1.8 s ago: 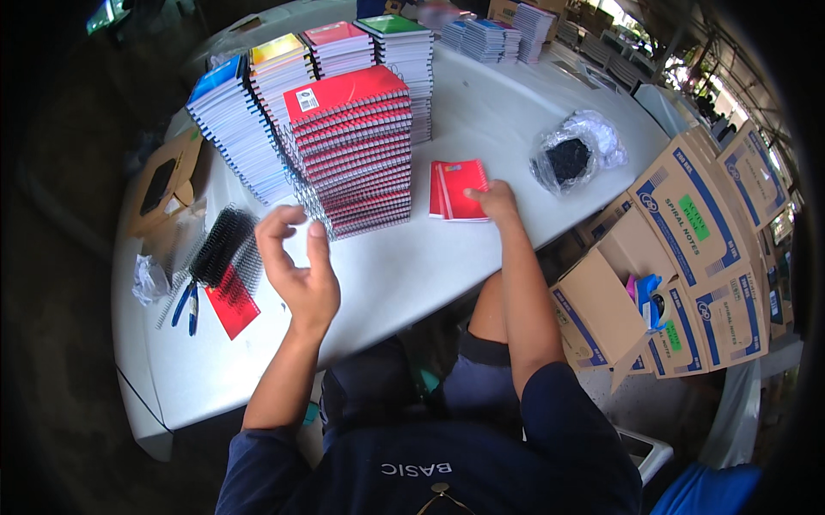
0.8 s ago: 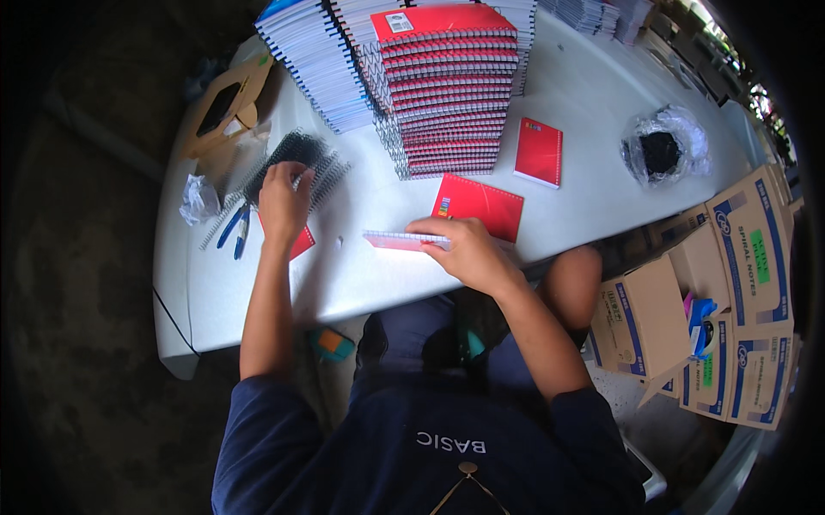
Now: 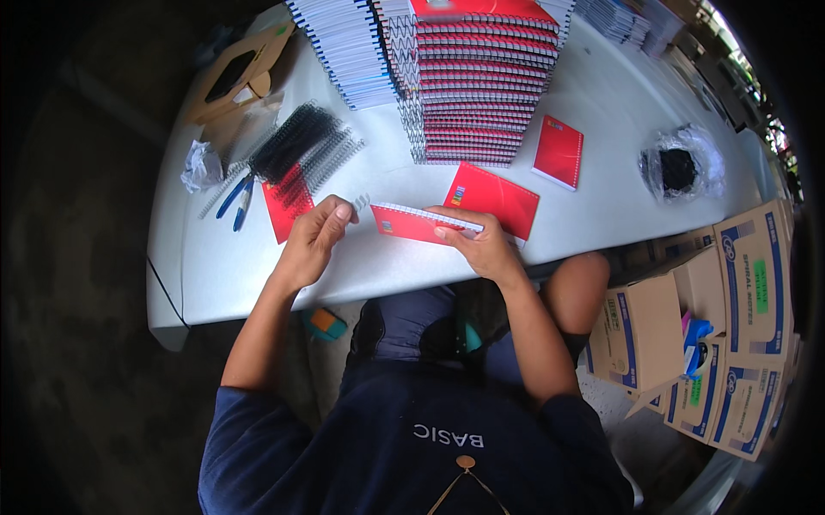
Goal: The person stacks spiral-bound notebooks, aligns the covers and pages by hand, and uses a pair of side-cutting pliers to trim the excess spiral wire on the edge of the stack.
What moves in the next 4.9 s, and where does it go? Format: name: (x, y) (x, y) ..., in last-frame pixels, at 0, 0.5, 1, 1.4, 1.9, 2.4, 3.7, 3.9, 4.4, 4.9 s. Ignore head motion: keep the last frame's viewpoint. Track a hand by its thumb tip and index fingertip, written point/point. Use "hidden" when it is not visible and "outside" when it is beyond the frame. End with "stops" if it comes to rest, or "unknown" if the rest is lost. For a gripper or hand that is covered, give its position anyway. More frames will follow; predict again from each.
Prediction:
red-covered notebook: (420, 225) (420, 226) (416, 229) (413, 235) (407, 262) (399, 270) (434, 250) (437, 246) outside (492, 3)
black spiral wire coil: (356, 205) (321, 240) (346, 212) (354, 217) (315, 248) (371, 252) (380, 217) (372, 211) outside (495, 19)
left hand: (346, 208)/(348, 225) (356, 198)/(355, 207) (364, 216)/(366, 192) (372, 225)/(367, 187) (406, 287)/(348, 211) (419, 284)/(366, 207) (462, 269)/(480, 244) (457, 265)/(470, 247) outside outside
right hand: (437, 231)/(426, 211) (437, 236)/(425, 214) (431, 239)/(420, 219) (436, 243)/(422, 221) (421, 264)/(407, 245) (423, 270)/(409, 249) (441, 258)/(436, 237) (435, 259)/(430, 245) (646, 23)/(648, 2) (558, 1)/(545, 3)

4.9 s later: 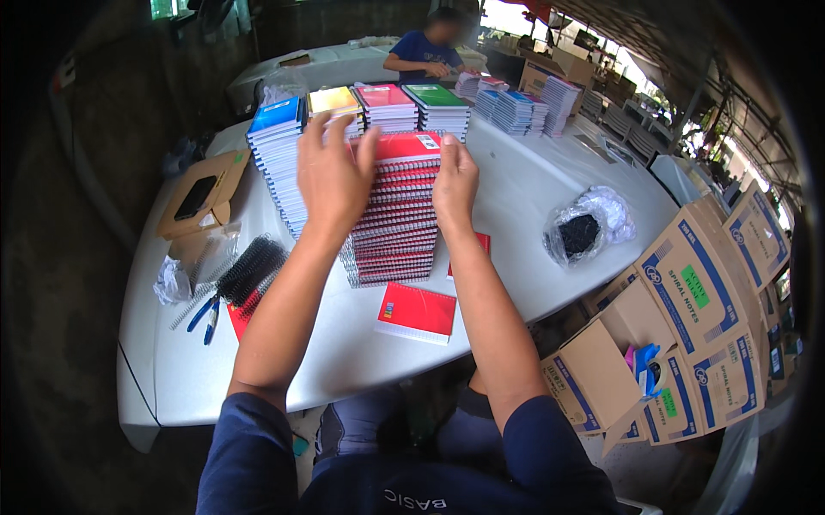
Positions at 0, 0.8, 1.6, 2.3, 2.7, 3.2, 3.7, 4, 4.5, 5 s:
red-covered notebook: (482, 247) (495, 246) (378, 334) (371, 335) (371, 342) (370, 344) (370, 342) (371, 343) (356, 367) (365, 365)
black spiral wire coil: hidden hidden (279, 279) (323, 326) (289, 353) (288, 355) (294, 349) (315, 329) stops
left hand: (382, 135)/(358, 124) (412, 317)/(406, 306) (283, 283)/(275, 275) (321, 315)/(318, 342) (319, 304)/(309, 337) (323, 309)/(310, 340) (326, 312)/(318, 335) (331, 341)/(332, 312) (348, 368)/(289, 315) (358, 397)/(309, 340)
right hand: (448, 136)/(442, 136) (494, 253)/(508, 248) (387, 340)/(396, 321) (388, 343)/(376, 325) (389, 348)/(374, 331) (390, 350)/(376, 332) (389, 350)/(376, 332) (389, 352)/(376, 333) (374, 370)/(363, 353) (379, 368)/(372, 350)

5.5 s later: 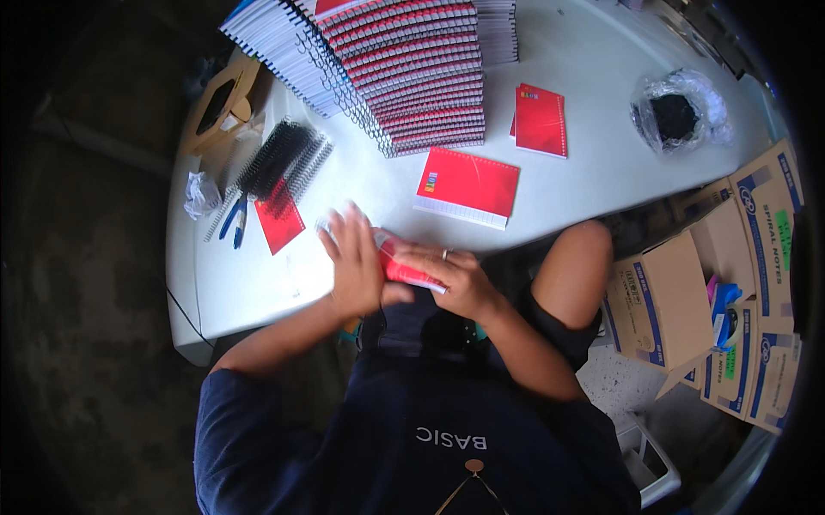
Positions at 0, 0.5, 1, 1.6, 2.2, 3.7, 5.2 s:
red-covered notebook: (406, 268) (417, 248) (421, 235) (420, 233) (423, 238) (395, 222) outside
black spiral wire coil: (376, 232) (362, 227) (366, 212) (376, 205) (384, 219) (400, 209) outside
left hand: (406, 277)/(338, 203) (403, 230)/(368, 191) (384, 221)/(383, 208) (392, 221)/(392, 201) (393, 231)/(393, 209) (466, 305)/(459, 224) outside
right hand: (425, 269)/(400, 248) (425, 253)/(417, 231) (437, 240)/(426, 216) (434, 244)/(426, 218) (431, 248)/(422, 221) (431, 257)/(429, 222) outside

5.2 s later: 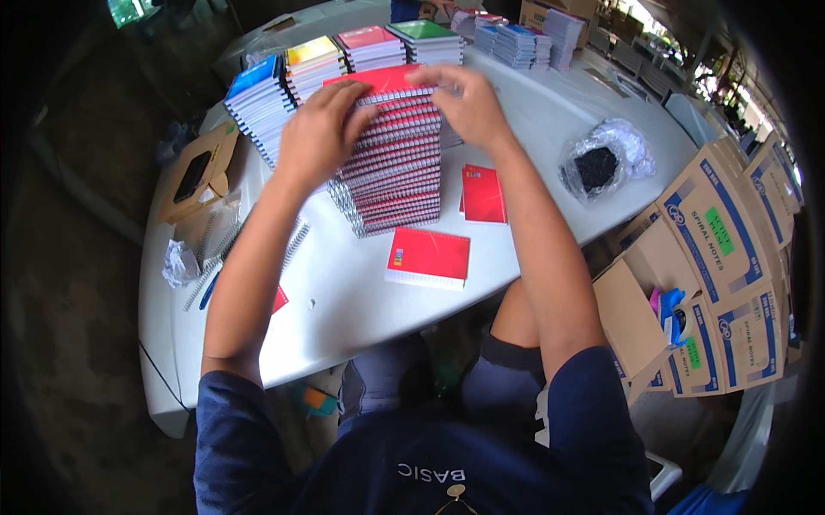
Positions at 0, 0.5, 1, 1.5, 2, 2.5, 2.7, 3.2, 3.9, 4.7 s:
red-covered notebook: (384, 80) (369, 93) stops
red-covered notebook: (485, 194) (485, 194) (505, 185) (385, 286) (383, 283) (383, 281) (382, 281) (381, 287) (382, 294) (377, 326)
black spiral wire coil: hidden hidden hidden hidden (284, 238) (333, 274) (332, 268) (329, 274) (313, 274) (345, 312)
left hand: (366, 103)/(360, 78) (302, 101)/(288, 105) (412, 243)/(398, 222) (367, 302)/(357, 284) (290, 243)/(278, 240) (330, 277)/(329, 287) (329, 271)/(325, 281) (343, 280)/(336, 247) (379, 335)/(337, 278) (385, 334)/(327, 277)
right hand: (436, 81)/(419, 57) (452, 87)/(459, 76) (507, 200)/(519, 187) (398, 285)/(395, 264) (396, 285)/(385, 268) (397, 285)/(388, 268) (397, 286)/(386, 268) (395, 295)/(383, 275) (393, 299)/(380, 279) (388, 322)/(370, 306)

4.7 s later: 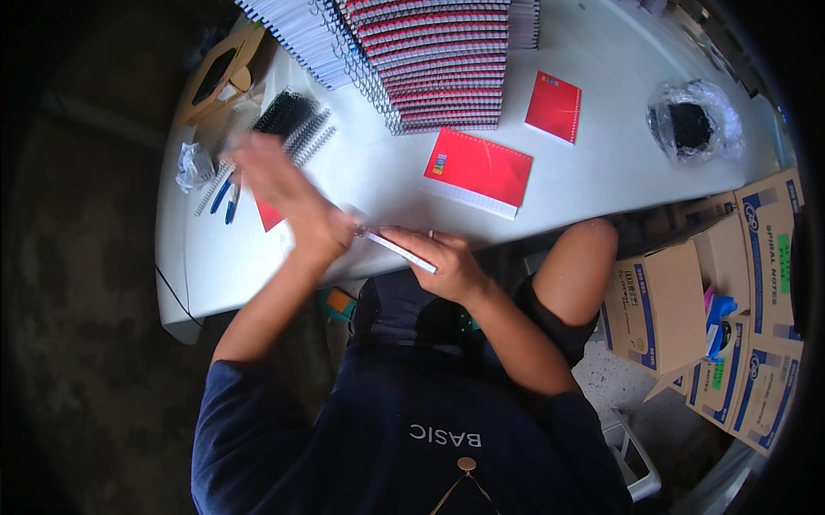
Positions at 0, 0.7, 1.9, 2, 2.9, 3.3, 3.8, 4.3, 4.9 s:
red-covered notebook: (480, 170) (480, 170) (480, 170) (480, 170) (480, 170) (480, 170) (480, 170) (480, 170) (490, 232)
red-covered notebook: (396, 250) (413, 237) (418, 225) (424, 224) (451, 132) outside outside outside outside
black spiral wire coil: (357, 229) (364, 197) (417, 218) (427, 219) (476, 82) outside outside stops
left hand: (405, 260)/(336, 184) (427, 311)/(396, 217) (433, 234)/(440, 212) (428, 233)/(437, 214) (425, 147)/(324, 41) outside outside (308, 9)/(277, 13) (437, 229)/(435, 186)
right hand: (411, 246)/(389, 224) (408, 245)/(402, 213) (406, 229)/(427, 177) (407, 229)/(427, 177) (495, 154)/(535, 104) outside outside outside (508, 247)/(509, 230)

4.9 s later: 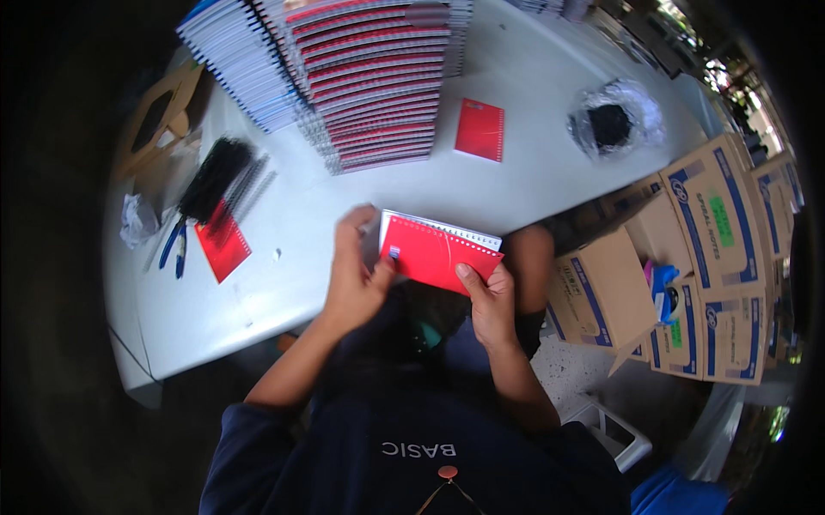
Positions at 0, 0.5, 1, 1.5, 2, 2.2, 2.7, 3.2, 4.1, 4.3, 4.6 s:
red-covered notebook: (440, 252) (363, 212) (364, 216) (374, 209) (373, 214) (366, 221) (345, 268) (349, 273) (329, 240) (353, 249) (370, 243)
black spiral wire coil: hidden hidden (272, 182) (317, 199) (302, 199) (311, 195) (284, 251) (286, 244) (328, 228) (345, 231) (299, 228)
left hand: (390, 257)/(384, 216) (338, 222)/(334, 205) (292, 204)/(290, 183) (310, 193)/(311, 213) (322, 218)/(319, 193) (343, 225)/(306, 162) (350, 310)/(292, 247) (367, 318)/(316, 246) (396, 320)/(367, 242) (391, 276)/(385, 229) (388, 252)/(399, 234)
right hand: (457, 263)/(455, 248) (375, 220)/(380, 200) (381, 224)/(365, 200) (391, 216)/(378, 194) (391, 224)/(375, 200) (387, 230)/(370, 206) (360, 271)/(338, 249) (362, 270)/(343, 252) (360, 269)/(355, 230) (365, 251)/(377, 207) (364, 249)/(374, 206)

